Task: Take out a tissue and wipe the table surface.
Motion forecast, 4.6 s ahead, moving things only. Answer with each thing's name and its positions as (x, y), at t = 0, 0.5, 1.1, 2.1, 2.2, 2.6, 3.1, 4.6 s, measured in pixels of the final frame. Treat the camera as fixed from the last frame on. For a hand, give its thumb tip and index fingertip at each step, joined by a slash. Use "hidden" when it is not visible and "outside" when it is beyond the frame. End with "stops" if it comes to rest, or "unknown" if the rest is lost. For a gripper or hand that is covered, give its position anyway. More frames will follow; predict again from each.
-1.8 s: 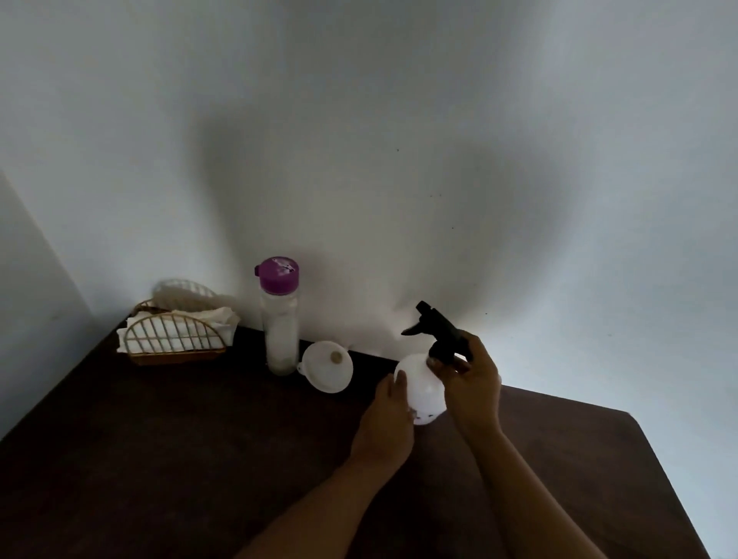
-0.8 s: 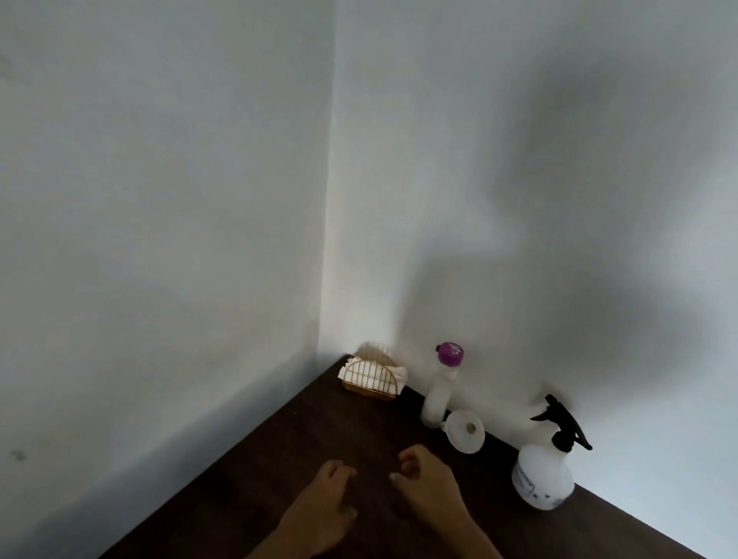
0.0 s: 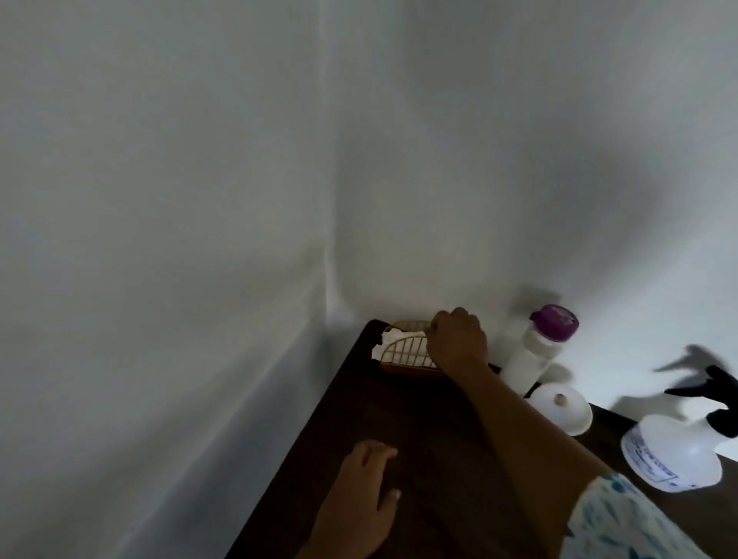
narrow folded white tissue: hidden hidden (404, 327) (423, 292) (430, 295) (411, 382) (482, 535) outside
wide white tissue sheet: hidden hidden (396, 324) (415, 288) (419, 293) (400, 378) outside outside
left hand: (403, 480)/(402, 438) (382, 444)/(383, 412) (379, 438)/(382, 414) (382, 447)/(383, 415) (385, 442)/(383, 411) (407, 373)/(402, 360) (475, 485)/(453, 452) (507, 554)/(513, 551)
right hand: (432, 325)/(439, 324) (404, 332)/(413, 336) (421, 323)/(426, 330) (445, 292)/(437, 287) (452, 304)/(442, 291) (431, 366)/(429, 354) (482, 491)/(483, 478) outside

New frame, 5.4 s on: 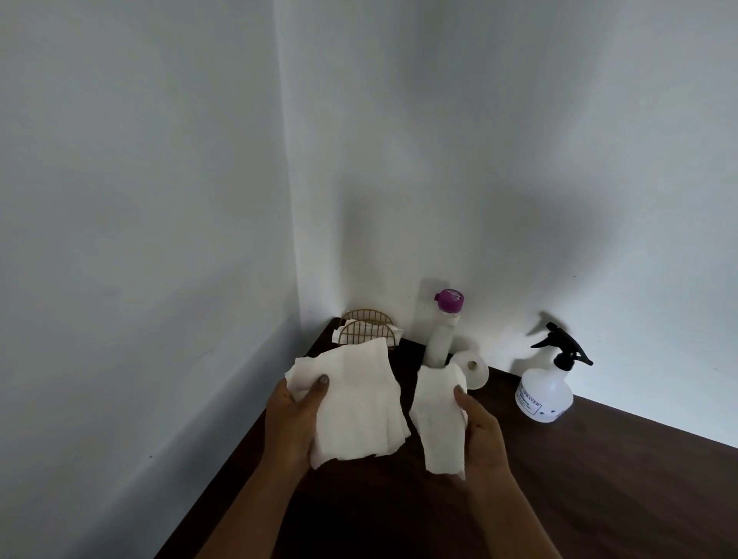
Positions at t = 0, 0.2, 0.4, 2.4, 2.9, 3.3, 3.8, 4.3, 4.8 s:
narrow folded white tissue: (441, 417) (437, 417) (428, 417) (370, 391) (384, 414) (413, 469) (416, 518) (350, 492) (332, 492)
wide white tissue sheet: (351, 402) (348, 399) (346, 401) (383, 321) (367, 319) stops
left hand: (327, 376)/(315, 370) (324, 380)/(315, 369) (325, 381)/(318, 366) (368, 314)/(376, 307) (390, 407)/(382, 386) (389, 449)/(375, 440) (408, 497)/(414, 496) (338, 475)/(328, 474) (320, 469)/(320, 473)
right hand: (451, 382)/(426, 383) (442, 398)/(420, 382) (420, 396)/(404, 391) (353, 394)/(363, 373) (385, 398)/(384, 385) (417, 460)/(420, 443) (404, 501)/(405, 483) (357, 488)/(354, 476) (329, 478)/(335, 471)

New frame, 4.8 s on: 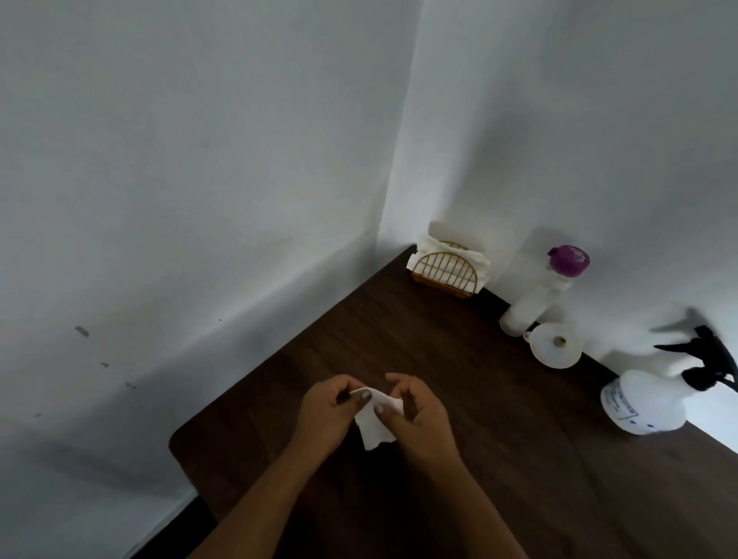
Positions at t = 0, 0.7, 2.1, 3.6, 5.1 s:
narrow folded white tissue: (377, 416) (329, 430) (381, 364) (390, 338) (401, 331)
left hand: (369, 390)/(369, 394) (293, 426)/(285, 406) (326, 408)/(321, 381) (349, 366)/(343, 352) (350, 363)/(343, 346)
right hand: (377, 402)/(385, 398) (296, 488)/(299, 430) (352, 393)/(363, 353) (356, 355)/(375, 324) (372, 354)/(395, 319)

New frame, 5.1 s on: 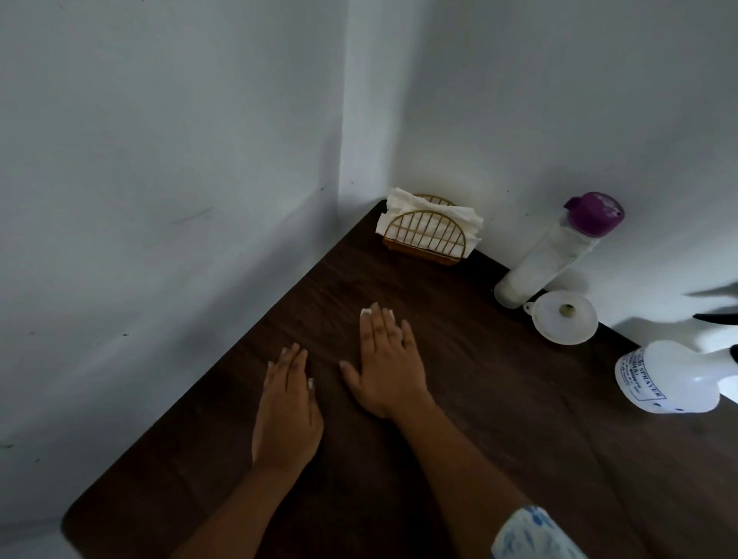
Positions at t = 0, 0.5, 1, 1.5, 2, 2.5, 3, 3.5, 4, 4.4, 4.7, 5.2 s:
narrow folded white tissue: (377, 320) (459, 407) (428, 367) (426, 546) (480, 477) (427, 525) outside (615, 501) (512, 434) (626, 455) (637, 461) hidden
left hand: (310, 379)/(302, 349) (311, 400)/(308, 367) (329, 490)/(317, 443) outside/(320, 511) outside/(321, 545) outside/(342, 548) outside/(402, 541) outside outside/(474, 537) outside/(493, 529) outside/(482, 531) outside/(495, 545)
right hand: (341, 355)/(368, 305) (422, 424)/(473, 382) (391, 396)/(428, 347) outside/(420, 517) (440, 518)/(478, 445) outside/(429, 492) outside (572, 527)/(614, 470) (482, 483)/(505, 410) (577, 485)/(618, 435) (586, 479)/(621, 429) outside/(608, 505)

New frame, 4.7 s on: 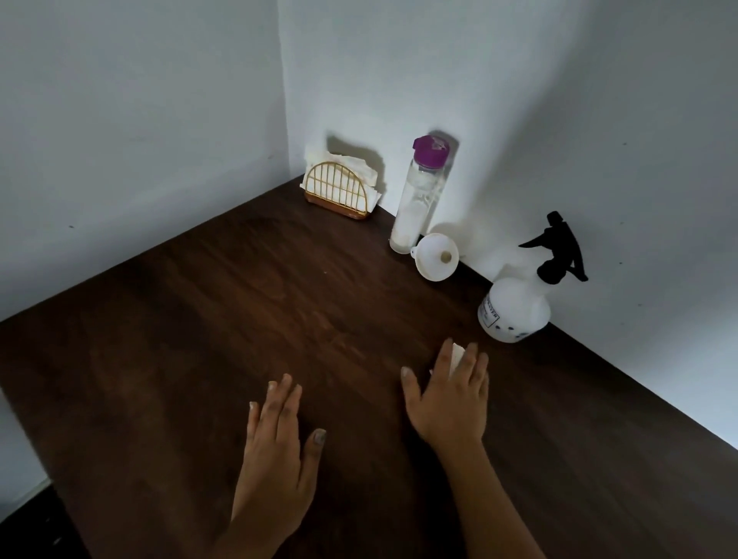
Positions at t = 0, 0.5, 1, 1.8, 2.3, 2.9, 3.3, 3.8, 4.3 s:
left hand: (323, 427)/(299, 381) (337, 439)/(304, 389) (313, 497)/(277, 443) outside/(267, 493) outside/(310, 490) outside/(365, 496) outside/(372, 499) (392, 546)/(343, 480) (366, 554)/(323, 487)
right hand: (407, 366)/(454, 338) (367, 435)/(426, 393) (294, 556)/(332, 457) (361, 513)/(418, 443) outside/(369, 479) outside/(414, 529) (481, 490)/(538, 453) (360, 502)/(410, 428) outside/(435, 472)

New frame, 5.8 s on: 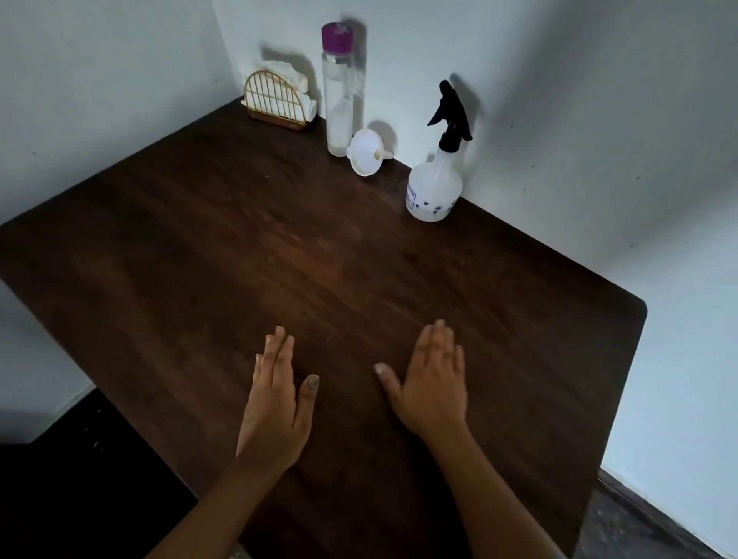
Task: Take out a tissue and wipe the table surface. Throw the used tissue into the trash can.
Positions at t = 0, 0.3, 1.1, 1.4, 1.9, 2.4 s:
left hand: (319, 373)/(290, 333) (315, 398)/(286, 353) (378, 544)/(352, 439) outside/(439, 529) outside outside
right hand: (377, 363)/(431, 322) (367, 436)/(429, 400) (441, 520)/(446, 464) outside outside outside

